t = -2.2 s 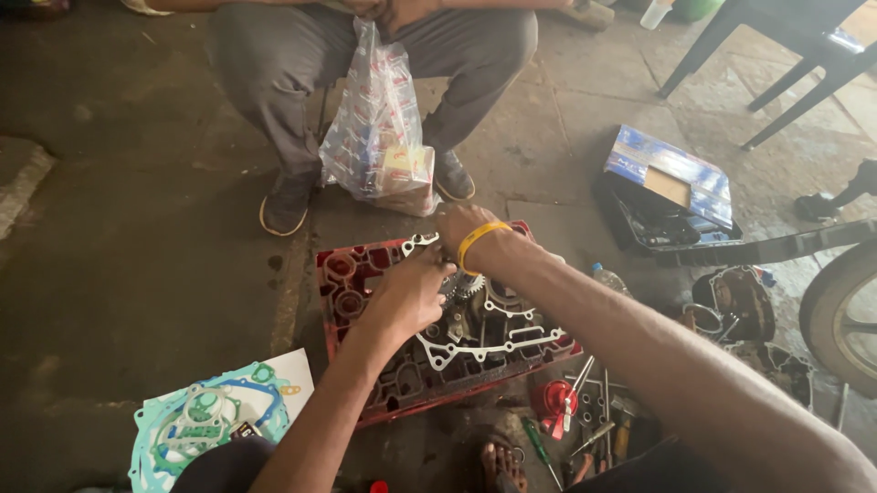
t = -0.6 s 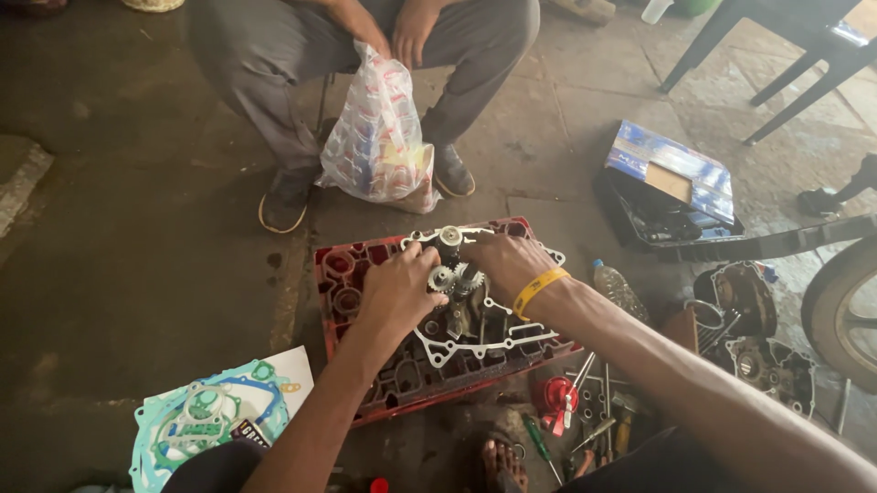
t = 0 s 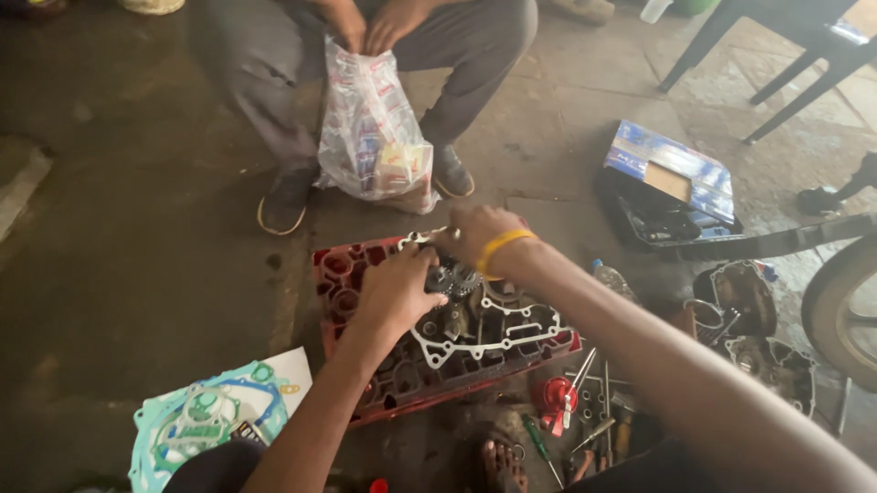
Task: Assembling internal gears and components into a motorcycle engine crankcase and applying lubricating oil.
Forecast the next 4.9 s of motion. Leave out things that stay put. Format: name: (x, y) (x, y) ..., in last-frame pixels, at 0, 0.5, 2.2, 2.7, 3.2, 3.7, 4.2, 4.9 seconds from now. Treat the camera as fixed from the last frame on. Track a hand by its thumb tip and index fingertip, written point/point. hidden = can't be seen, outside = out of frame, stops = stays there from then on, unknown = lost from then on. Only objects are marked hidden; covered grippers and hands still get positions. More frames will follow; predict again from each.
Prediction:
red oil can with long spout: (555, 400) (555, 400) (555, 400) (555, 400) (549, 423) (519, 446) (511, 443) (515, 460)
steel gear shaft with large toothed gear: (437, 278) (439, 281) (454, 287) stops
left hand: (445, 300)/(432, 263) (446, 303)/(428, 261) (437, 356)/(418, 310) unknown
right hand: (437, 241)/(451, 229) (439, 244)/(441, 233) (528, 359)/(513, 323) (425, 189)/(479, 242) (573, 400)/(561, 406) (562, 450)/(537, 439) (529, 442)/(516, 452) (534, 455)/(516, 448)

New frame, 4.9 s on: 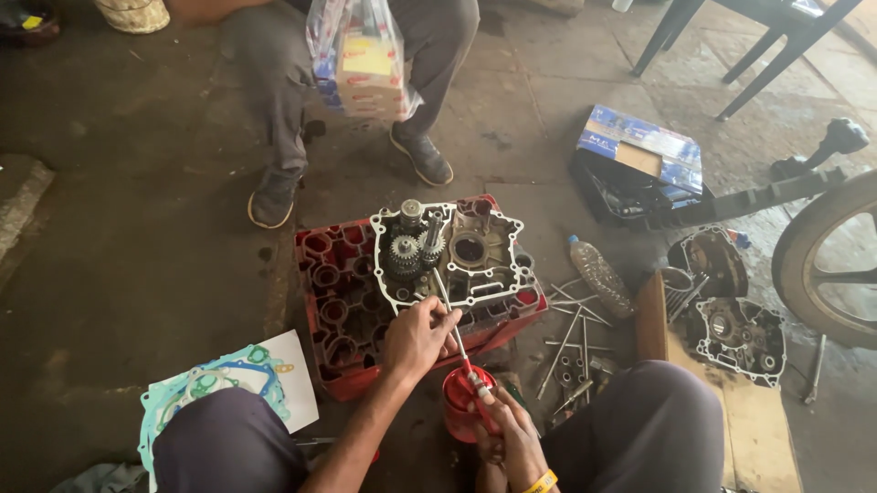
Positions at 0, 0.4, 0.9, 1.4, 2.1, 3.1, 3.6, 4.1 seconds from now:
red oil can with long spout: (470, 401) (473, 407) (478, 407) (475, 404) (475, 386) (480, 363) (491, 369) (570, 330)
left hand: (460, 312)/(449, 320) (458, 315)/(449, 324) (453, 315)/(447, 328) (451, 312)/(447, 325) (453, 298)/(447, 306) (448, 281)/(443, 286) (453, 282)/(450, 289) (500, 257)/(514, 259)
right hand: (490, 399)/(476, 396) (497, 399)/(492, 389) (498, 399)/(489, 392) (498, 392)/(493, 385) (494, 374)/(487, 371) (522, 358)/(512, 358) (531, 390)/(531, 360) (651, 362)/(631, 333)

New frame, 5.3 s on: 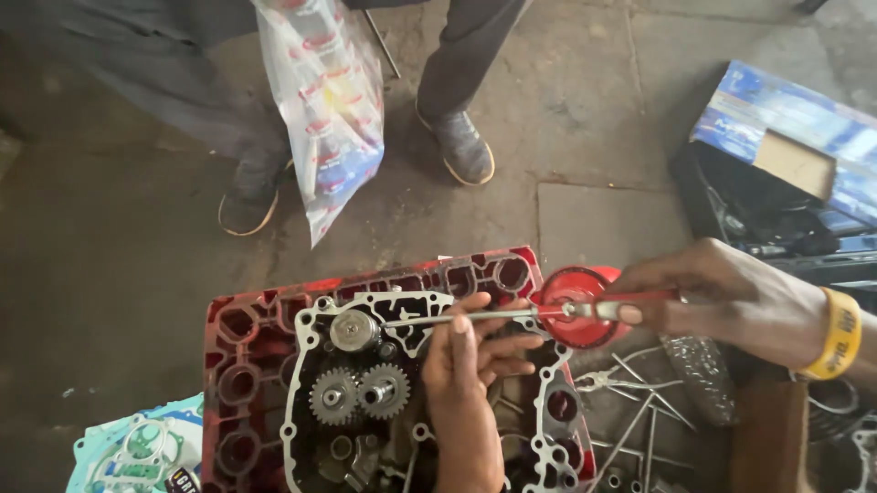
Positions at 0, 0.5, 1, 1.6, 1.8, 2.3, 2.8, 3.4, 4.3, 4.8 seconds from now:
red oil can with long spout: (581, 307) outside outside outside outside outside outside outside outside outside
steel gear shaft with large toothed gear: (334, 397) (334, 397) (334, 397) (274, 400) (286, 388) (284, 402) stops
right hand: (637, 322)/(606, 305) outside/(677, 479) outside outside outside outside outside outside outside outside

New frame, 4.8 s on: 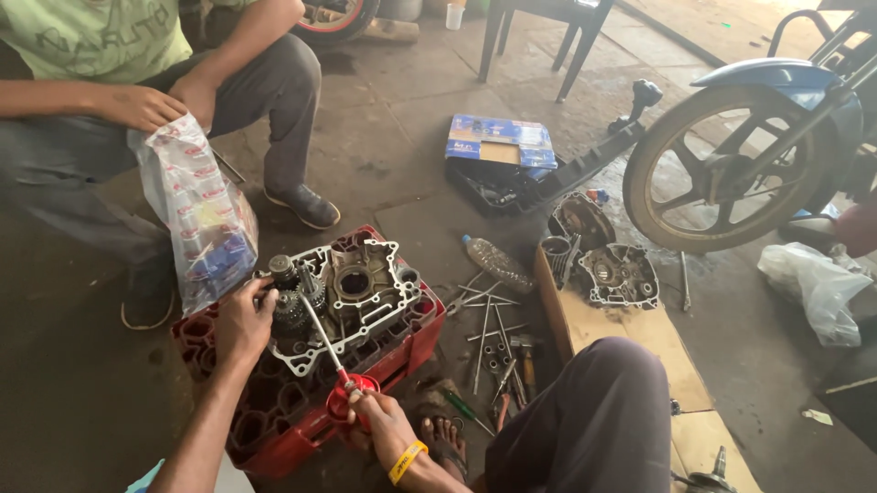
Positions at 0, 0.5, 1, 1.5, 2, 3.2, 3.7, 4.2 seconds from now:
red oil can with long spout: (354, 407) (369, 421) (370, 423) (361, 425) (363, 427) (383, 417) stops
right hand: (360, 399)/(354, 413) (376, 407)/(373, 433) (380, 405)/(374, 428) (366, 409)/(361, 433) (373, 411)/(367, 434) (390, 397)/(385, 422) (393, 388)/(387, 414) (393, 388)/(387, 415)

